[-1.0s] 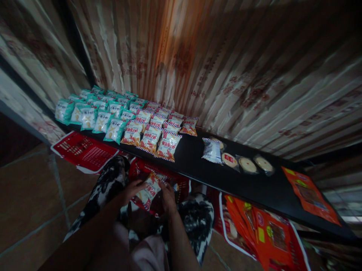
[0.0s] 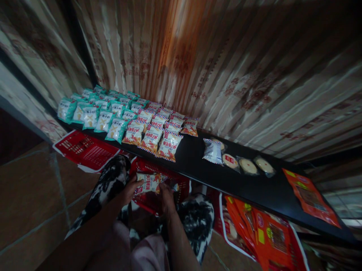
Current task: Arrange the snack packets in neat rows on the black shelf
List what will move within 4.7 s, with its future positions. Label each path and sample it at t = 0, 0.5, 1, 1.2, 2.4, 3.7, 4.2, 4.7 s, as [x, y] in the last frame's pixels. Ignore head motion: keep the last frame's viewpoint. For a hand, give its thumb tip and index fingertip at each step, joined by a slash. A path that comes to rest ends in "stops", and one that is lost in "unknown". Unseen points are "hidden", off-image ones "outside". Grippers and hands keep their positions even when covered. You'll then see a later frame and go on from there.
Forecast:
red and white snack packet: [149, 184] [151, 187] [148, 186] [146, 188] [150, 186] [145, 189] stops
left hand: [146, 180]/[145, 178] [146, 179]/[145, 179] [142, 175]/[143, 178] [140, 173]/[141, 178] unknown
right hand: [160, 183]/[160, 185] [159, 182]/[157, 183] [157, 183]/[155, 183] [154, 186]/[154, 188] [154, 186]/[155, 181] [149, 189]/[146, 184] [151, 188]/[146, 186] [153, 184]/[151, 184]

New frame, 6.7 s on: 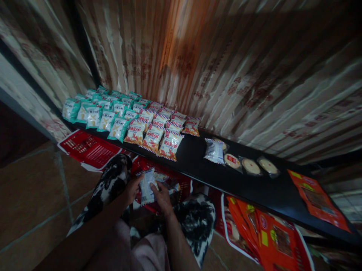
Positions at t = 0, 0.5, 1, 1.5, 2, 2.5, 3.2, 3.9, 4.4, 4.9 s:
red and white snack packet: [147, 187] [147, 187] [149, 183] [149, 180] [147, 183] [144, 184] [145, 184] [146, 184] [154, 181] [165, 179]
right hand: [152, 184]/[150, 182] [152, 185]/[150, 181] [153, 185]/[154, 178] [153, 186]/[153, 177] [151, 187]/[149, 180] [150, 187]/[147, 183] [154, 183]/[154, 181] [154, 185]/[150, 181] [162, 182]/[159, 177] [175, 181]/[170, 175]

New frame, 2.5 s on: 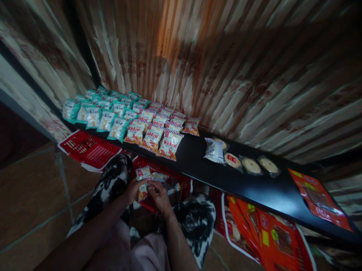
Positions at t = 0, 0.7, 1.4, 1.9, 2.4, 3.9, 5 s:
red and white snack packet: [144, 184] [145, 184] [145, 184] [154, 180] [165, 178] [195, 159] [197, 146]
left hand: [148, 179]/[148, 177] [146, 179]/[149, 178] [147, 181]/[151, 176] [153, 179]/[155, 173] [165, 178]/[165, 174] [186, 167]/[187, 162] [191, 152]/[188, 147]
right hand: [150, 187]/[147, 183] [153, 183]/[153, 181] [154, 185]/[150, 180] [161, 182]/[158, 177] [174, 180]/[170, 175] [198, 168]/[198, 165] [197, 157]/[202, 152]

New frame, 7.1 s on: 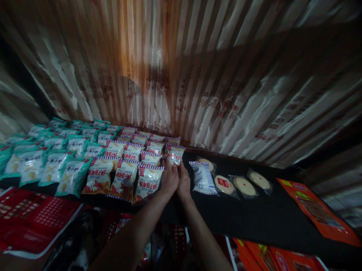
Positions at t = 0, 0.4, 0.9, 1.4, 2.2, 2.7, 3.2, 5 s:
left hand: [173, 164]/[169, 155] [174, 165]/[171, 157] [175, 168]/[170, 157] [176, 170]/[172, 158] [177, 171]/[172, 161] [178, 188]/[177, 177] [174, 220]/[180, 212] [147, 239]/[153, 240]
right hand: [176, 168]/[180, 161] [176, 168]/[179, 160] [176, 170]/[179, 159] [177, 171]/[179, 160] [178, 172]/[180, 161] [181, 187]/[182, 176] [177, 215]/[175, 200] [149, 242]/[146, 240]

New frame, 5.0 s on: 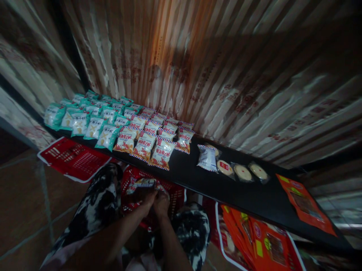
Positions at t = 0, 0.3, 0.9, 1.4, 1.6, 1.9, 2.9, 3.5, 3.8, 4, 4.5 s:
red and white snack packet: [141, 184] [141, 184] [146, 189] [142, 196] [141, 197] [136, 199] [134, 207] [136, 211] [136, 213] [137, 210] [138, 205]
right hand: [157, 194]/[154, 193] [148, 200]/[144, 196] [144, 201]/[138, 197] [153, 192]/[155, 186] [150, 193]/[151, 190] [143, 196]/[141, 193] [141, 201]/[138, 197] [142, 204]/[139, 199] [142, 205]/[139, 199] [143, 200]/[141, 193] [153, 190]/[153, 184]

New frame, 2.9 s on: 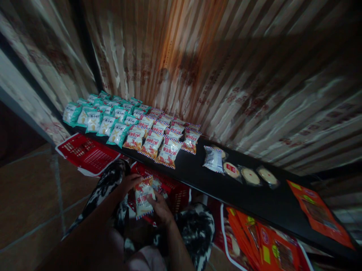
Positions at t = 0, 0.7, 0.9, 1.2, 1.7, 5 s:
left hand: [143, 179]/[143, 180] [148, 181]/[144, 187] [149, 183]/[145, 189] [147, 180]/[145, 185] stops
right hand: [148, 195]/[145, 192] [149, 198]/[146, 194] [149, 199]/[146, 194] [151, 195]/[148, 189] [160, 186]/[160, 182] [153, 191]/[152, 188]

